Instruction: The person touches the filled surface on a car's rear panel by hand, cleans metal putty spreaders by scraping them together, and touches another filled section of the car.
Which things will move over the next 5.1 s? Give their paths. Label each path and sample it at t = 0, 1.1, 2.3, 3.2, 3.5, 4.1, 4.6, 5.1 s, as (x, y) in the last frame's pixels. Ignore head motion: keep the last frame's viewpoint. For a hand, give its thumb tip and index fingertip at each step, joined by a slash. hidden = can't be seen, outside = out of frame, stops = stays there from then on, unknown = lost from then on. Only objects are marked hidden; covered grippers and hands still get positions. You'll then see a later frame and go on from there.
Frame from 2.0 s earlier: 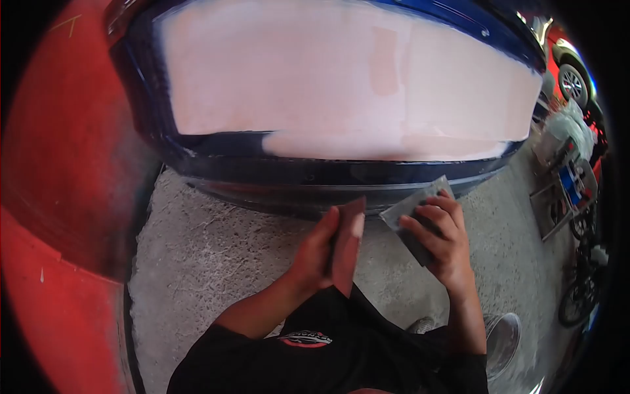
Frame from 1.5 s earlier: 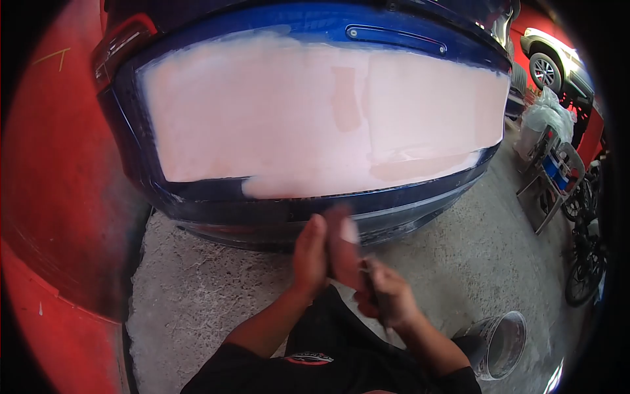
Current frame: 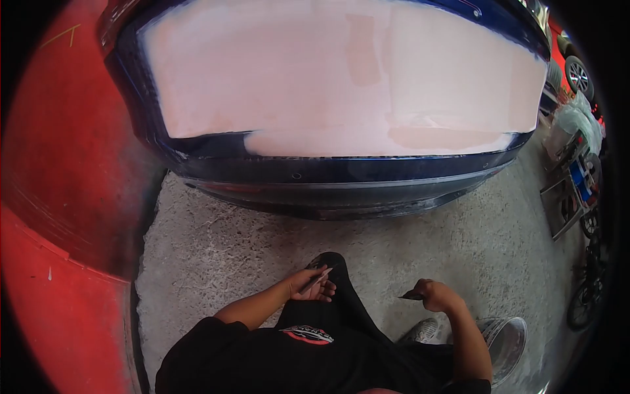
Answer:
small metal putty spreader: (317, 281) (349, 289) (278, 287) (265, 284) (264, 286) (268, 286) (280, 280) (280, 282)
large metal putty spreader: (412, 294) (359, 244) (289, 249) (275, 243) (274, 247) (285, 249) (300, 247) (302, 243)
left hand: (323, 265)/(326, 280) (335, 259)/(354, 257) (259, 265)/(279, 267) (246, 265)/(266, 264) (246, 265)/(265, 264) (254, 259)/(274, 258) (269, 251)/(287, 258) (269, 250)/(286, 259)
right hand: (428, 300)/(407, 295) (379, 234)/(375, 226) (264, 160)/(230, 120) (185, 111)/(161, 81) (184, 133)/(162, 100) (304, 133)/(306, 70) (272, 95)/(287, 35) (274, 74)/(286, 18)

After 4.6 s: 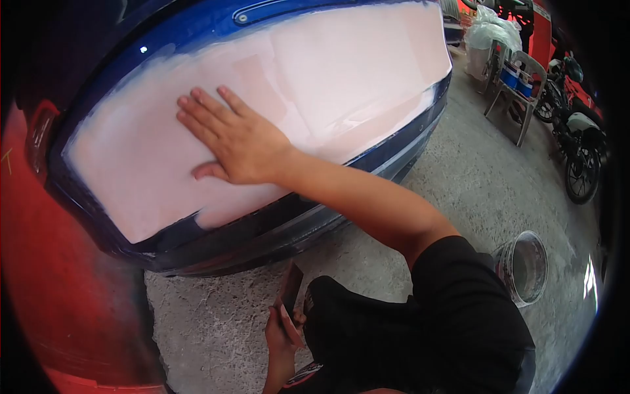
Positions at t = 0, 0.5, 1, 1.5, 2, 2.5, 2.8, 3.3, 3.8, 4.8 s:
small metal putty spreader: (289, 325) (290, 327) (292, 326) (293, 325) (300, 324) (291, 325) (279, 332) (280, 337) (270, 334) (318, 316)
large metal putty spreader: (291, 288) (290, 285) (291, 284) (293, 288) (302, 283) (287, 289) (272, 300) (272, 300) (271, 300) (316, 290)
left hand: (267, 305)/(284, 303) (266, 305)/(284, 305) (265, 308)/(285, 299) (269, 312)/(286, 305) (277, 305)/(294, 299) (266, 312)/(284, 307) (255, 321)/(273, 312) (256, 325)/(271, 317) (250, 319)/(261, 308) (300, 303)/(310, 298)
right hand: (197, 174)/(186, 112) (191, 154)/(178, 96) (222, 222)/(202, 166) (164, 215)/(138, 171) (202, 190)/(184, 136) (146, 225)/(113, 200) (159, 258)/(124, 238) (174, 258)/(135, 233) (235, 224)/(192, 185) (216, 187)/(182, 139)

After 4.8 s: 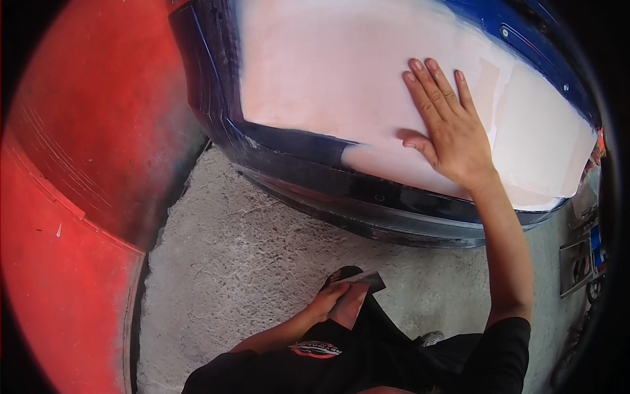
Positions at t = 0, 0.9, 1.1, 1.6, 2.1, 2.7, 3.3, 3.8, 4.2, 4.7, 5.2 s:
small metal putty spreader: (348, 304) (344, 302) (342, 301) (338, 299) (341, 295) (368, 302) (372, 294) stops
large metal putty spreader: (365, 282) (365, 281) (365, 280) (364, 284) (366, 287) (395, 294) stops
left hand: (344, 283)/(354, 284) (340, 281)/(350, 284) (339, 280)/(350, 286) (341, 280)/(350, 278) (344, 278)/(356, 283) (381, 279)/(385, 291) (380, 276)/(386, 287) (381, 277)/(387, 292) (379, 277)/(376, 293) stops

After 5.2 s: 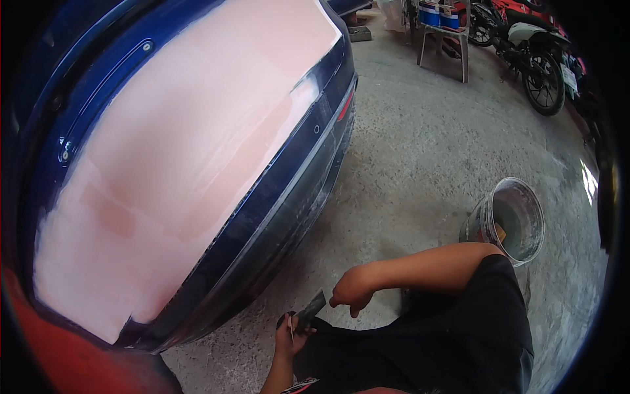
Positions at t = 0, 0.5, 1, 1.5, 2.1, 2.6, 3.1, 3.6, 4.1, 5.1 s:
small metal putty spreader: (292, 327) (285, 352) outside hidden hidden hidden hidden hidden hidden hidden
large metal putty spreader: (311, 310) (307, 327) (240, 377) hidden hidden hidden hidden hidden hidden hidden
left hand: (285, 314)/(291, 329) (277, 333)/(293, 340) (170, 360)/(211, 381) unknown
right hand: (357, 317)/(339, 305) (346, 273)/(338, 271) (491, 326)/(487, 333) unknown

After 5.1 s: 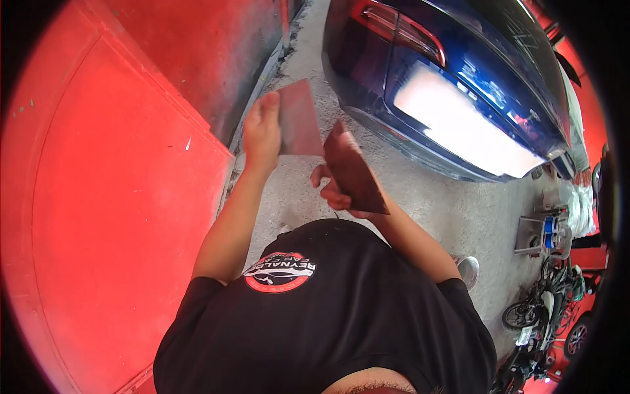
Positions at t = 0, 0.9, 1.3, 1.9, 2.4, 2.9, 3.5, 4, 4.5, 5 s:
small metal putty spreader: (298, 120) (237, 73) (237, 22) (211, 13) (177, 38) (179, 43) (178, 72) (244, 136) (336, 196) (443, 274)
large metal putty spreader: (352, 172) (269, 27) (269, 3) (241, 12) (207, 5) (195, 61) (187, 47) (213, 118) (302, 196) (411, 333)
left hand: (268, 95)/(282, 100) (217, 72)/(228, 70) (220, 14)/(222, 24) (196, 11)/(200, 18) (168, 38)/(170, 43) (175, 45)/(173, 48) (171, 82)/(170, 82) (248, 147)/(240, 156) (352, 216)/(351, 224) (464, 272)/(455, 282)
right hand: (346, 132)/(315, 164) (267, 32)/(274, 21) (268, 13)/(267, 2) (254, 15)/(238, 7) (207, 7)/(204, 5) (188, 57)/(191, 66) (174, 51)/(188, 63) (207, 139)/(249, 129) (329, 230)/(348, 206) (423, 335)/(426, 325)

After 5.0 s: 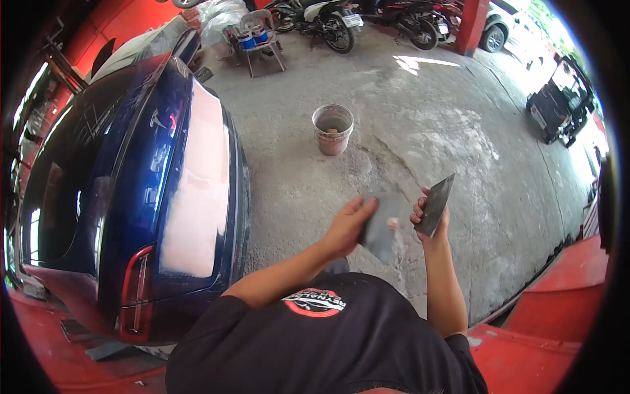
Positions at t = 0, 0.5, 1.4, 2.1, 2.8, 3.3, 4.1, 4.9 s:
small metal putty spreader: (382, 226) (316, 99) (274, 29) (225, 26) (222, 21) (196, 34) (177, 34) (181, 42)
large metal putty spreader: (436, 205) (379, 105) (312, 38) (236, 4) (232, 22) (206, 22) (186, 32) (190, 45)
left hand: (372, 200)/(383, 202) (300, 89)/(314, 90) (261, 27)/(264, 28) (221, 27)/(221, 27) (217, 20)/(220, 22) (190, 35)/(193, 35) (176, 34)/(176, 36) (179, 41)/(181, 42)
right hand: (435, 191)/(423, 190) (390, 101)/(388, 96) (313, 45)/(305, 35) (238, 9)/(235, 3) (224, 21)/(224, 25) (207, 23)/(206, 21) (186, 31)/(187, 31) (190, 43)/(192, 45)

